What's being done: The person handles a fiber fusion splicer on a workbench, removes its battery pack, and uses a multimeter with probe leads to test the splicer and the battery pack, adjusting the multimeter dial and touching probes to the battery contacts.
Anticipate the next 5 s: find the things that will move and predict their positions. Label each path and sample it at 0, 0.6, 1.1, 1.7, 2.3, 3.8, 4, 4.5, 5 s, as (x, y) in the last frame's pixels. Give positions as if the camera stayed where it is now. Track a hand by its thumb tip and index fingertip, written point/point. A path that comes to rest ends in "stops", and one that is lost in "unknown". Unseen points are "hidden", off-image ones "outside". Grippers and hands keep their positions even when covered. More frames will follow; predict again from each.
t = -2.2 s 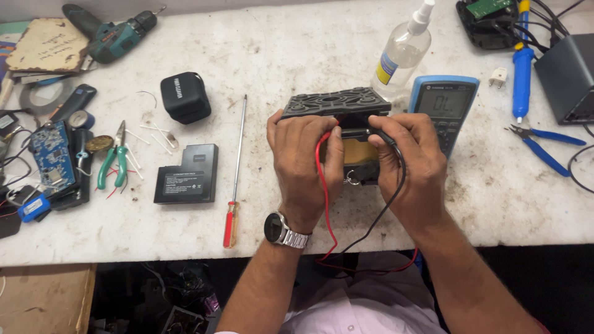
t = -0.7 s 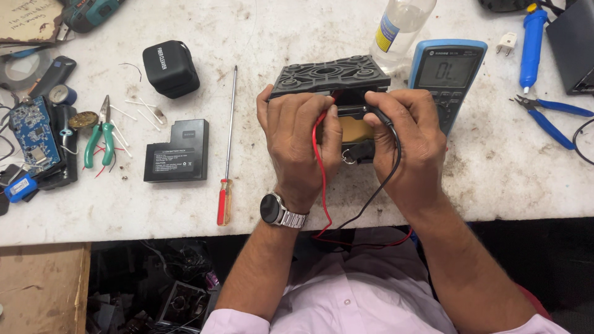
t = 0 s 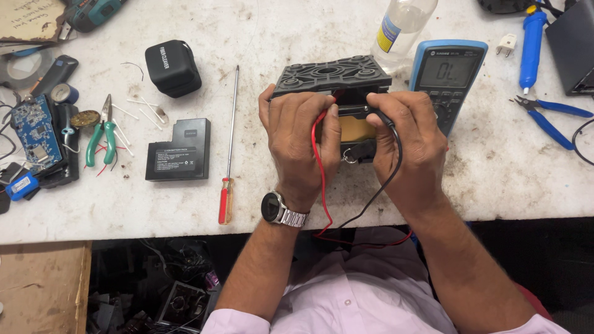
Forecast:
red multimeter probe: (325, 112) (326, 115) (326, 114) (320, 116) (322, 115) (385, 118) (373, 107) (401, 122) (390, 120)
black multimeter probe: (381, 114) (376, 115) (378, 112) (376, 115) (376, 113) (373, 160) (377, 157) hidden hidden
left hand: (332, 108)/(331, 100) (335, 110)/(333, 103) (337, 108)/(334, 102) (329, 108)/(326, 101) (331, 108)/(328, 101) (381, 148)/(389, 138) (382, 149)/(388, 137) (387, 152)/(404, 138) (381, 146)/(400, 134)
right hand: (370, 111)/(373, 97) (367, 113)/(371, 101) (368, 108)/(370, 99) (365, 110)/(368, 98) (363, 110)/(368, 96) (379, 168)/(407, 124) (394, 155)/(407, 118) (437, 164)/(414, 152) (418, 197)/(439, 191)

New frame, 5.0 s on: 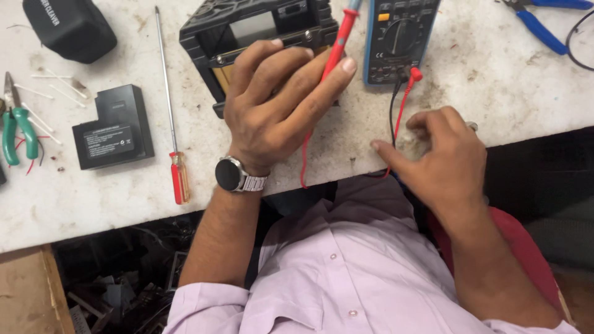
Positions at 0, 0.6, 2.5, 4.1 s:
black fiber fusion splicer: (260, 42) (263, 26) (234, 32) (242, 28)
red multimeter probe: (340, 45) hidden (428, 191) hidden
left hand: (335, 81)/(353, 62) (330, 88)/(325, 40) outside (282, 236)/(296, 221)
right hand: (391, 135)/(413, 126) (331, 181)/(321, 176) (359, 202)/(363, 192) (584, 161)/(562, 120)

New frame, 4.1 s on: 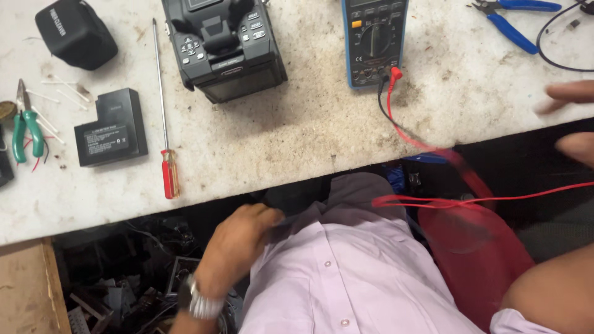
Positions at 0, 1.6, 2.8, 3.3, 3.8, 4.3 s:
black L-shaped battery pack: (111, 132) (111, 132) (111, 132) (111, 132) (111, 132) (170, 155)
blue digital multimeter: (375, 32) (375, 32) (379, 18) (445, 25) (413, 34) (434, 26)
left hand: (268, 233)/(283, 219) (329, 146)/(332, 117) (328, 144)/(332, 118) (323, 144)/(327, 121) (173, 122)/(117, 109) (196, 181)/(155, 127)
right hand: (558, 155)/(536, 116) (391, 15)/(421, 21) (342, 57)/outside (430, 68)/outside (283, 111)/(286, 47) (414, 49)/(429, 29)

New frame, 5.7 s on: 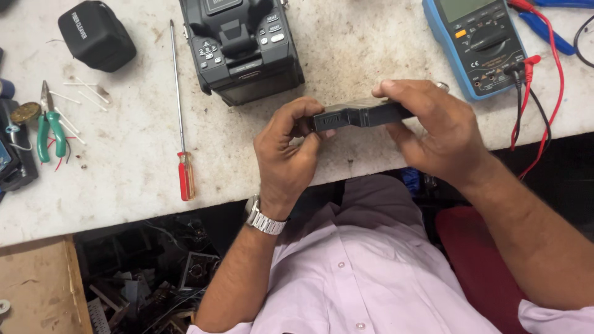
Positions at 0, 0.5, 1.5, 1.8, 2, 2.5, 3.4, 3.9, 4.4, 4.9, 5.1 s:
black L-shaped battery pack: (360, 115) (371, 101) (343, 105) stops
blue digital multimeter: (477, 35) (477, 35) (481, 8) (429, 13) (425, 19) (425, 19) (425, 19) (420, 24) (413, 35) (407, 74) (407, 74)
red multimeter probe: (522, 6) (522, 6) (522, 6) (522, 6) hidden hidden (416, 161) (319, 208) (297, 234) (356, 237) (324, 223)
black multimeter probe: outside outside outside outside outside outside (374, 167) (277, 165) (277, 180) (378, 175) (476, 116)
left hand: (320, 129)/(317, 107) (356, 172)/(360, 148) (322, 156)/(314, 131) (323, 156)/(317, 133) (321, 158)/(317, 134) (319, 159)/(314, 134) (362, 205)/(385, 166) (325, 184)/(302, 170) (318, 218)/(289, 176) (386, 222)/(388, 201) (352, 186)/(363, 148)
right hand: (383, 120)/(386, 88) (352, 160)/(363, 37) (440, 23)/outside (388, 34)/outside outside outside (417, 170)/(425, 160) (435, 38)/(448, 25) (431, 41)/(444, 42) (365, 199)/(368, 173) (458, 125)/(452, 113)

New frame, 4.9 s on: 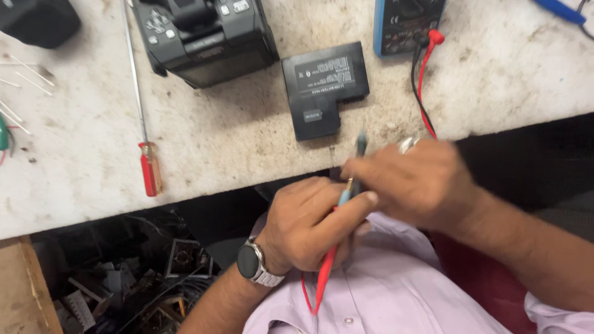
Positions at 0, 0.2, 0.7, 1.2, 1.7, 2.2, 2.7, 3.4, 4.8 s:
red multimeter probe: (331, 246) (294, 235) (327, 150) (335, 167) (342, 168) (348, 165) (351, 165) stops
black multimeter probe: (359, 167) (477, 98) (433, 135) (408, 167) (389, 170) (380, 160) stops
left hand: (368, 219)/(369, 196) (331, 179)/(343, 136) (339, 128)/(344, 107) (346, 135)/(349, 126) (357, 137)/(352, 132) (362, 137)/(358, 128) (363, 137)/(360, 129) stops
right hand: (346, 192)/(349, 163) (449, 109)/(442, 95) (399, 125)/(396, 100) (367, 136)/(369, 121) (361, 140)/(365, 124) (364, 138)/(364, 122) (368, 135)/(364, 123) stops

